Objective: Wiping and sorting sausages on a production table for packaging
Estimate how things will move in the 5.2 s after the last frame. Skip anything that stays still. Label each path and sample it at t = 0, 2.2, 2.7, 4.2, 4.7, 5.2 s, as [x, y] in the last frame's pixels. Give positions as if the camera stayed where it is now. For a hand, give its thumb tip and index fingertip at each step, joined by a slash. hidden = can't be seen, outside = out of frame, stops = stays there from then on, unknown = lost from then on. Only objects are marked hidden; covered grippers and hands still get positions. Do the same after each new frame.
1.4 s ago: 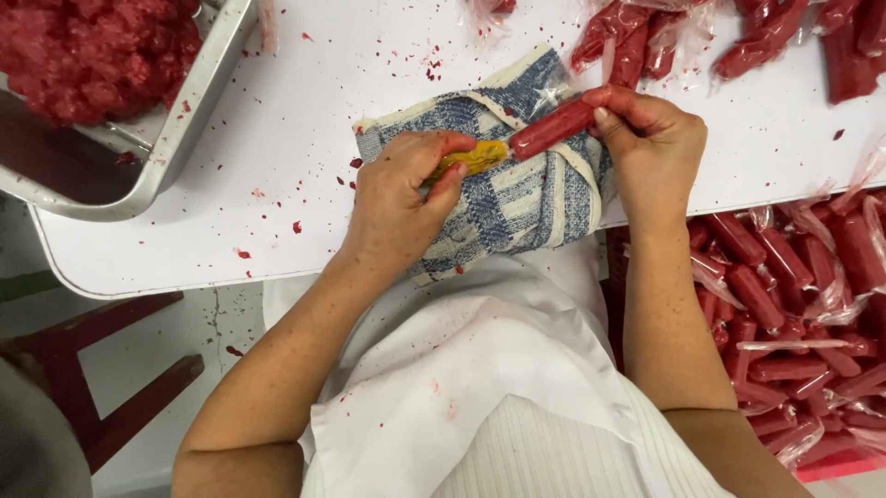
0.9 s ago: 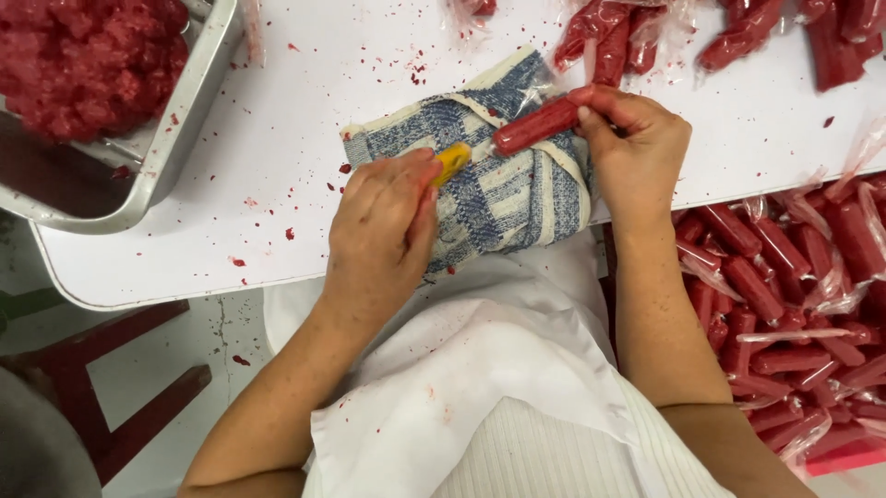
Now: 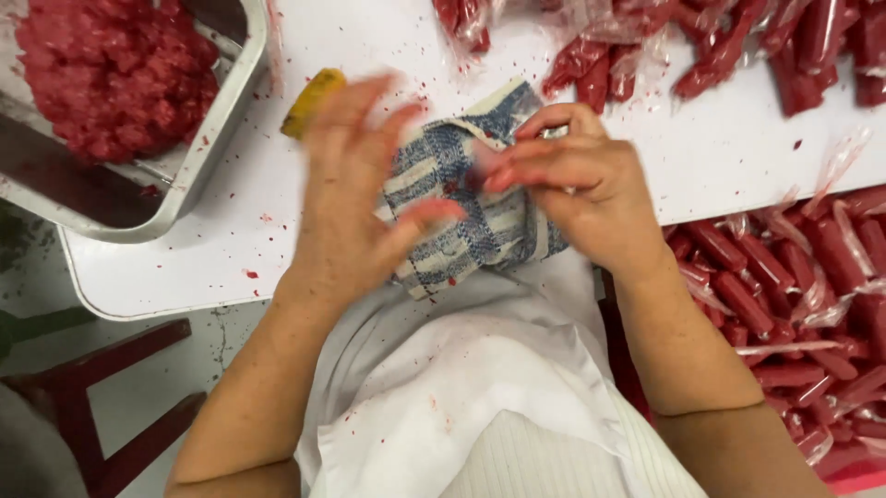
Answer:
red sausage in plastic casing: hidden hidden outside [412, 192] [419, 205] [445, 363]
left hand: [457, 200]/[416, 108] outside [467, 91]/[476, 70] [383, 153]/[376, 213] [382, 283]/[417, 301] [405, 358]/[398, 354]
right hand: [524, 171]/[501, 175] [694, 7]/outside outside [427, 208]/[420, 233] [384, 276]/[379, 265] [459, 371]/[448, 377]

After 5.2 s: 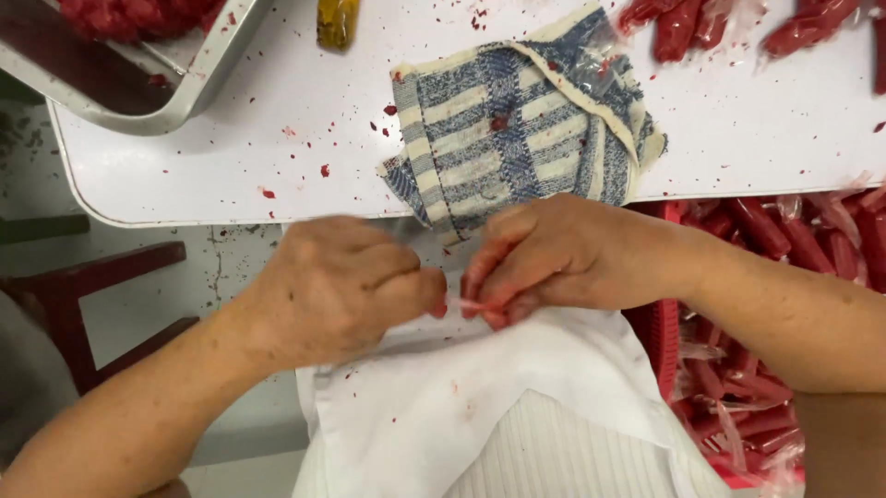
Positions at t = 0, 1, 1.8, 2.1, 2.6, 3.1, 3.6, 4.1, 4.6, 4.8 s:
yellow pricking tool: [336, 19] [336, 19] [523, 134] [478, 143] [459, 150] [363, 2] stops
red sausage in plastic casing: [485, 307] [489, 153] [545, 102] [546, 108] [559, 116] [545, 118] [510, 114] [526, 121] outside outside
left hand: [441, 297]/[430, 294] [472, 142]/[475, 148] [515, 159]/[534, 133] [466, 160]/[483, 135] [462, 161]/[470, 134] [517, 127]/outside [541, 150]/[495, 104] [545, 131]/[552, 123] outside outside
right hand: [503, 315]/[489, 321] [524, 149]/[501, 174] [573, 58]/[573, 56] [585, 64]/[585, 53] [601, 76]/[602, 66] [565, 115]/[564, 94] [537, 139]/[509, 120] [516, 139]/[540, 73] outside outside

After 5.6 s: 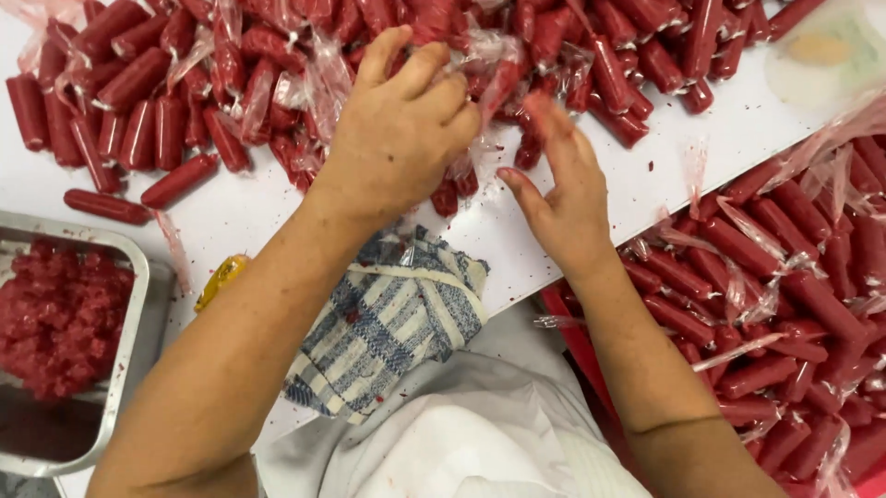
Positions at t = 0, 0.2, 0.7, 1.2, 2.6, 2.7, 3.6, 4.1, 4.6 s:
red sausage in plastic casing: [498, 86] [485, 98] [367, 336] [345, 365] outside outside [323, 421] [347, 348] [344, 364]
left hand: [466, 99]/[473, 105] [464, 150]/[465, 154] [347, 311]/[352, 248] [362, 364]/[360, 361] outside outside [231, 381]/[273, 394] [295, 421]/[334, 419] [369, 446]/[377, 459]
right hand: [497, 168]/[520, 106] [474, 159]/[458, 129] [392, 208]/[400, 243] [355, 380]/[310, 334] [71, 308]/[29, 340] outside [325, 405]/[347, 413] [331, 424]/[339, 404] [355, 442]/[351, 426]

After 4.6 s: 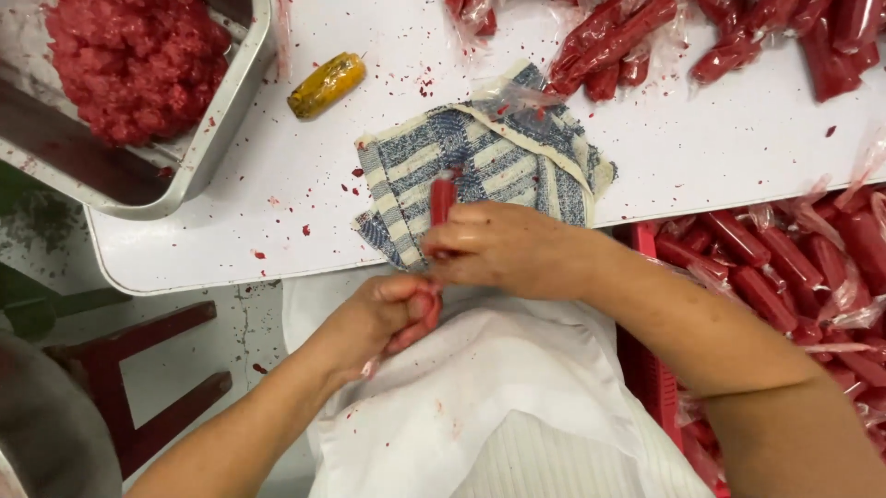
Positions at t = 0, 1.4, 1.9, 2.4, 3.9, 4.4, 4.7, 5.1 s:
yellow pricking tool: [327, 84] [357, 74] [430, 206] [448, 202] [321, 115] stops
red sausage in plastic casing: [442, 210] [478, 154] [484, 152] [486, 156] [445, 201] [460, 198] [438, 219] outside
left hand: [432, 303]/[438, 317] [365, 110]/[347, 49] [429, 221]/[425, 194] [442, 219]/[438, 189] [474, 220]/[437, 201] [456, 193]/[468, 191] [440, 194]/[447, 194] outside
right hand: [447, 285]/[435, 273] [495, 119]/[490, 105] [511, 118]/[511, 110] [516, 123]/[513, 113] [455, 197]/[446, 184] [445, 197]/[463, 152] [449, 224]/[440, 230] [473, 96]/outside

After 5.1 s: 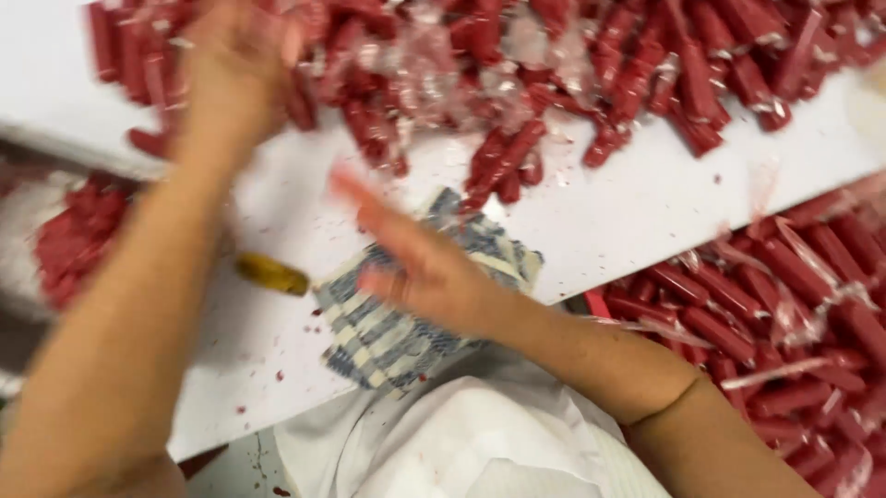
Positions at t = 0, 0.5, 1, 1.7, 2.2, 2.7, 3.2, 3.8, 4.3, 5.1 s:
red sausage in plastic casing: [508, 158] [512, 144] [422, 300] [379, 353] [374, 389] [324, 424] outside [290, 399] [309, 380] [338, 360]
left hand: [288, 34]/[278, 22] [313, 75]/[270, 82] [443, 312]/[421, 253] [395, 353]/[394, 359] [400, 393]/[386, 386] [315, 450]/[293, 461] outside/[210, 482] [247, 440]/[239, 373] [183, 430]/[222, 424] [270, 396]/[295, 387]
right hand: [374, 272]/[350, 191] [480, 210]/[460, 189] [421, 283]/[436, 269] [400, 338]/[407, 343] [385, 360]/[406, 372] [398, 310]/[385, 321] unknown

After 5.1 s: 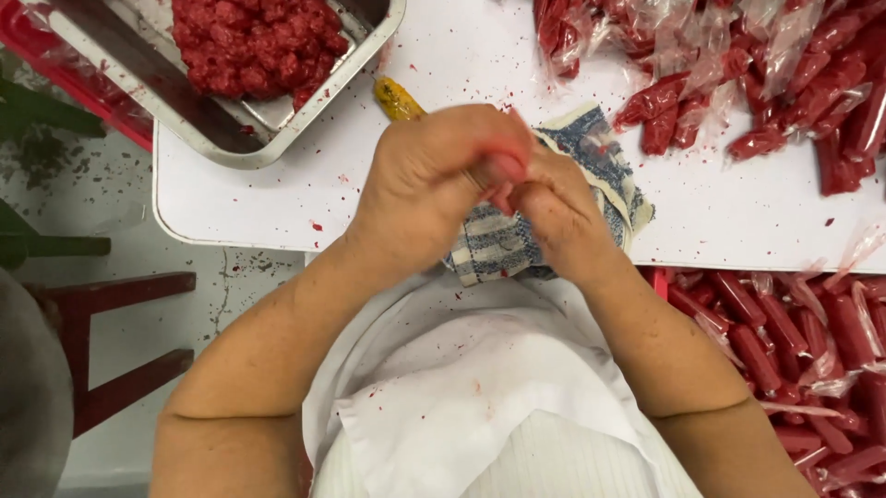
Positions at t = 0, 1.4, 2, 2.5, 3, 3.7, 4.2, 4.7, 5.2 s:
red sausage in plastic casing: [504, 187] [467, 309] [495, 154] [519, 212] [522, 185] [584, 19] hidden hidden hidden
red sausage in plastic casing: hidden hidden hidden hidden hidden hidden hidden [742, 26] [570, 216]
left hand: [502, 160]/[521, 166] [470, 242]/[478, 257] [496, 212]/[495, 235] [530, 267]/[517, 199] [526, 233]/[503, 186] [582, 38]/outside outside [589, 181]/[603, 115] [571, 241]/[578, 243]
right hand: [519, 192]/[487, 207] [526, 283]/[523, 286] [538, 209]/[516, 205] [522, 212]/[510, 226] [514, 190]/[541, 175] [668, 24]/outside [752, 131]/[723, 121] [706, 100]/[699, 103] [689, 217]/[639, 114]

